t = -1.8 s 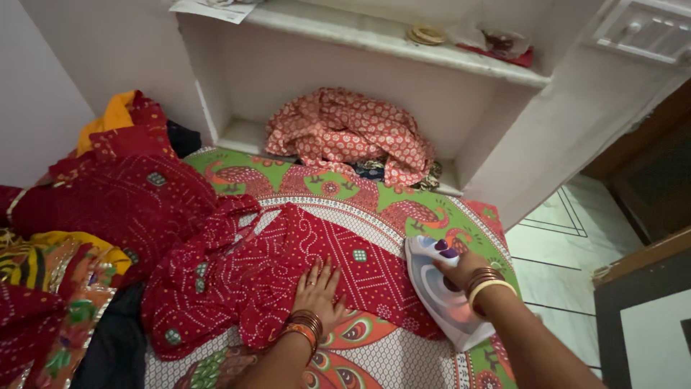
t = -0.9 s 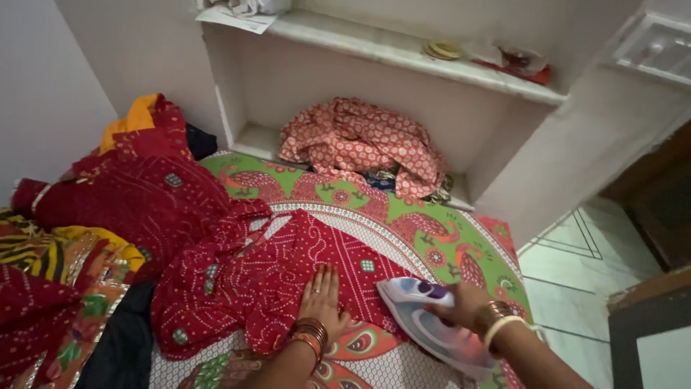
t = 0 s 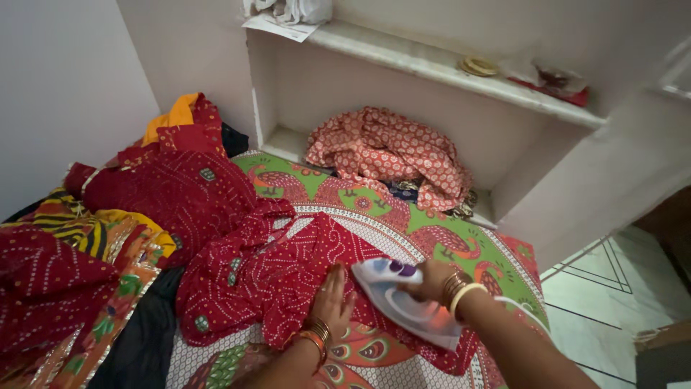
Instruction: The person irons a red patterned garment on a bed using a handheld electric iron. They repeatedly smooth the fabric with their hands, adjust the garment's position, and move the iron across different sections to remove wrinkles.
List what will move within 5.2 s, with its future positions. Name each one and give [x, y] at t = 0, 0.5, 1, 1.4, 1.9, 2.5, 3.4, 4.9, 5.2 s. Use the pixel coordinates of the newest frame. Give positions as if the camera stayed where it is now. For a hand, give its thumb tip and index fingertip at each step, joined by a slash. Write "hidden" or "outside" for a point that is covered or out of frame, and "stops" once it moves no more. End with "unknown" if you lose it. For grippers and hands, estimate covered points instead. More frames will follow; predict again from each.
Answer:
white and blue electric iron: [407, 299] [406, 368] [457, 321] [491, 358] [507, 350] [477, 254] [452, 240] stops
red patterned blouse: [302, 278] [302, 278] [302, 278] [302, 278] [302, 278] [302, 278] [302, 278] [371, 305] [397, 302]
left hand: [354, 288]/[339, 263] [350, 286]/[337, 262] [356, 294]/[343, 264] [360, 300]/[348, 269] [359, 300]/[348, 270] [360, 297]/[350, 269] [358, 304]/[350, 276] [382, 253]/[390, 252] [379, 226]/[386, 221]
right hand: [400, 290]/[417, 291] [403, 361]/[420, 349] [445, 294]/[467, 307] [485, 341]/[510, 336] [497, 322]/[520, 318] [488, 253]/[493, 247] [422, 282]/[445, 260] [404, 306]/[406, 294] [374, 316]/[397, 307]

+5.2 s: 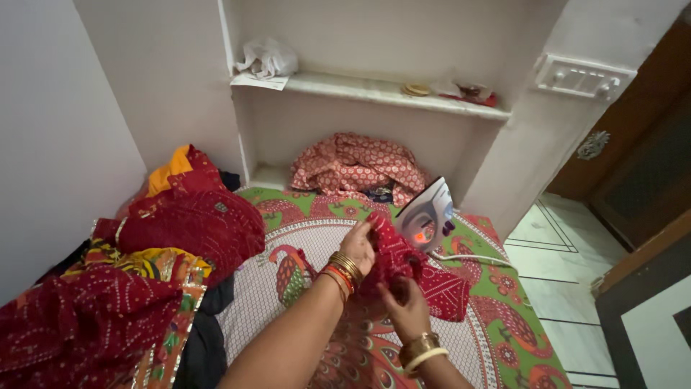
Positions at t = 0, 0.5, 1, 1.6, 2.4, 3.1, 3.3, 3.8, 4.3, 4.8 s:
red patterned blouse: [397, 270] [387, 264] [373, 289] [371, 303] [370, 308] [362, 307] [367, 308] [358, 313] [266, 288] [325, 233]
left hand: [371, 223]/[376, 218] [348, 199]/[346, 186] [324, 263]/[314, 240] [315, 332]/[304, 313] [264, 319]/[268, 310] [255, 346]/[261, 333] [261, 345]/[265, 337] [211, 286]/[216, 271] [186, 206]/[194, 196] [263, 158]/[271, 148]
right hand: [383, 288]/[397, 280] [427, 258]/[418, 251] [422, 284]/[426, 275] [420, 371]/[438, 338] [474, 340]/[471, 331] [482, 344]/[479, 340] [495, 345]/[490, 339] [459, 370]/[445, 359] [428, 294]/[420, 291] [501, 200]/[496, 196]

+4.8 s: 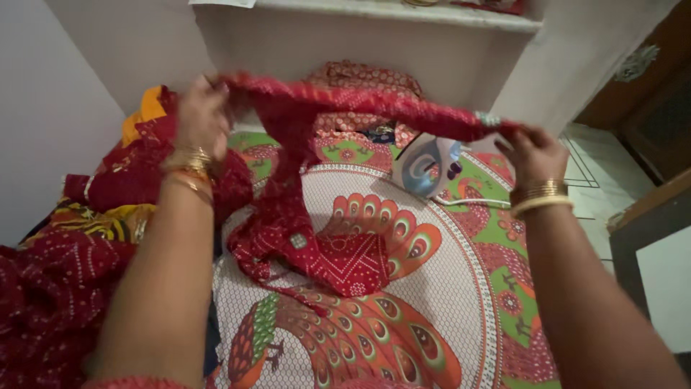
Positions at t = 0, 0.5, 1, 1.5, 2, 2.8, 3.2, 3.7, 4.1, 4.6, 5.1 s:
red patterned blouse: [302, 178] [332, 240] [334, 231] [323, 238] [331, 235] [343, 233] [340, 232] [327, 263] [331, 237] [335, 230] [327, 235]
left hand: [222, 88]/[229, 74] [286, 254]/[286, 249] [331, 295]/[336, 277] [205, 299]/[201, 290] [355, 228]/[362, 219] [343, 210]/[351, 204] [326, 219]/[330, 209] [301, 220]/[300, 215] [318, 203]/[323, 195] [404, 257]/[413, 236] [371, 262]/[378, 259]
right hand: [517, 130]/[511, 125] [468, 266]/[467, 258] [460, 266]/[460, 260] [464, 267]/[463, 261] [455, 236]/[458, 233] [468, 232]/[465, 223] [469, 249]/[466, 244] [473, 251]/[468, 247] [453, 223]/[455, 221] [447, 215]/[456, 217] [449, 217]/[459, 219]

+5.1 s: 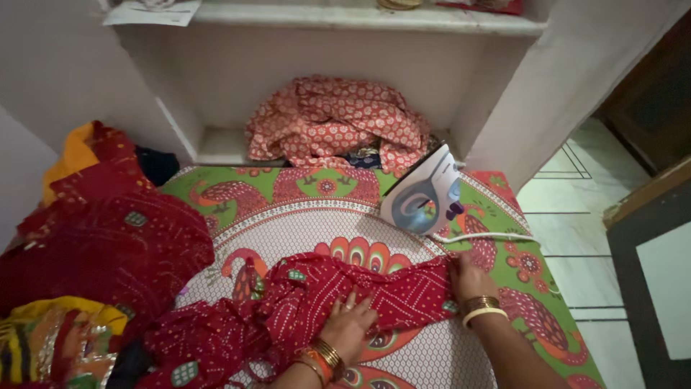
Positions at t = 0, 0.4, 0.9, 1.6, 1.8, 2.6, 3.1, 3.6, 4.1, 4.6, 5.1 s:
white and blue electric iron: [424, 194] [424, 194] [424, 194] [424, 194] [420, 192] [480, 323] [523, 372] [547, 377] [588, 385] [514, 365] [482, 335]
red patterned blouse: [302, 308] [305, 309] [296, 314] [258, 347] stops
left hand: [360, 332]/[369, 326] [367, 342]/[369, 337] [336, 306]/[325, 272] [336, 337]/[329, 301] [334, 333]/[325, 300] [328, 348]/[324, 310] [325, 347]/[323, 311] [326, 349]/[323, 312] [328, 348]/[325, 308] [331, 342]/[326, 304] [326, 353]/[325, 306]
right hand: [450, 261]/[462, 262] [378, 322]/[371, 299] [412, 287]/[433, 255] [415, 257]/[432, 233] [425, 215]/[444, 215] [454, 290]/[473, 298] [487, 329]/[512, 348] [501, 329]/[515, 334] [535, 322]/[576, 348] [492, 317]/[509, 316] [463, 292]/[477, 292]

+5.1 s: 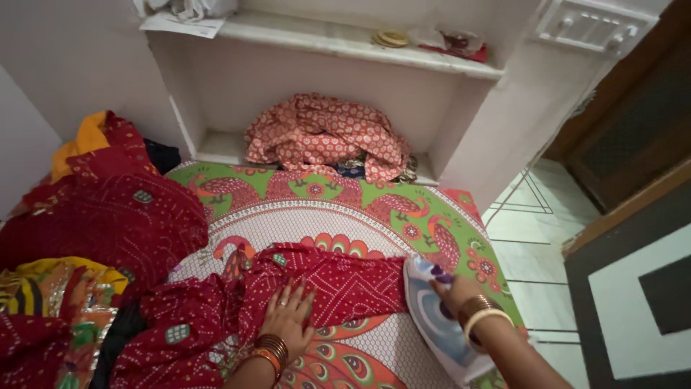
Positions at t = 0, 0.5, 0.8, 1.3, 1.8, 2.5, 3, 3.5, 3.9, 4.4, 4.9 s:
white and blue electric iron: [445, 317] [427, 294] [409, 300] [380, 303] [451, 327] [389, 302] [371, 293] [342, 269] [359, 309] [407, 305] [358, 319]
left hand: [310, 326]/[312, 287] [296, 323]/[294, 286] [285, 322]/[287, 285] [277, 325]/[280, 282] [286, 327]/[287, 291] [285, 358]/[266, 329] [277, 351]/[252, 326] [256, 343]/[233, 324] [241, 336]/[235, 329] [234, 327]/[229, 325] [242, 336]/[230, 327]
right hand: [431, 282]/[444, 284] [413, 259]/[431, 266] [396, 269]/[416, 273] [368, 270]/[385, 276] [439, 290]/[457, 298] [376, 285]/[394, 272] [359, 283]/[372, 268] [325, 261]/[340, 242] [347, 305]/[355, 283] [392, 289]/[405, 274] [349, 313]/[356, 294]

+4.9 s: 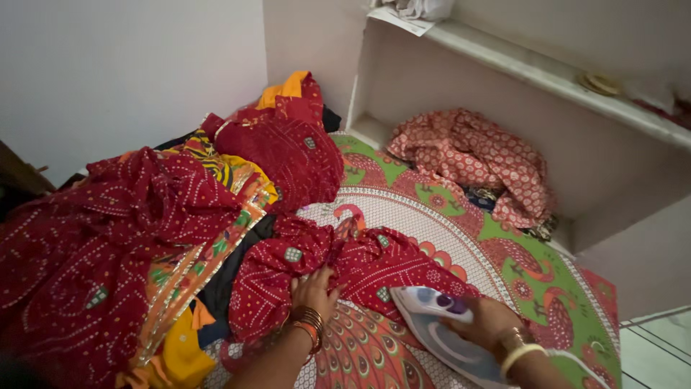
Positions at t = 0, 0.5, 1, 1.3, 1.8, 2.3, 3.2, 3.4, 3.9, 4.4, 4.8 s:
white and blue electric iron: [447, 333] [386, 306] [411, 298] [420, 295] [376, 280] [417, 290] [422, 304] [459, 325] [469, 334] [464, 331] [402, 312]
left hand: [337, 288]/[330, 275] [328, 275]/[325, 273] [315, 270]/[314, 268] [315, 265]/[312, 267] [313, 266]/[311, 265] [305, 277]/[310, 259] stops
right hand: [441, 322]/[451, 310] [378, 298]/[400, 282] [403, 285]/[420, 269] [411, 284]/[429, 270] [366, 275]/[381, 258] [407, 280]/[421, 260] [416, 295]/[423, 273] [462, 314]/[470, 315] [479, 318]/[493, 345] [475, 335]/[483, 315] [395, 306]/[414, 299]

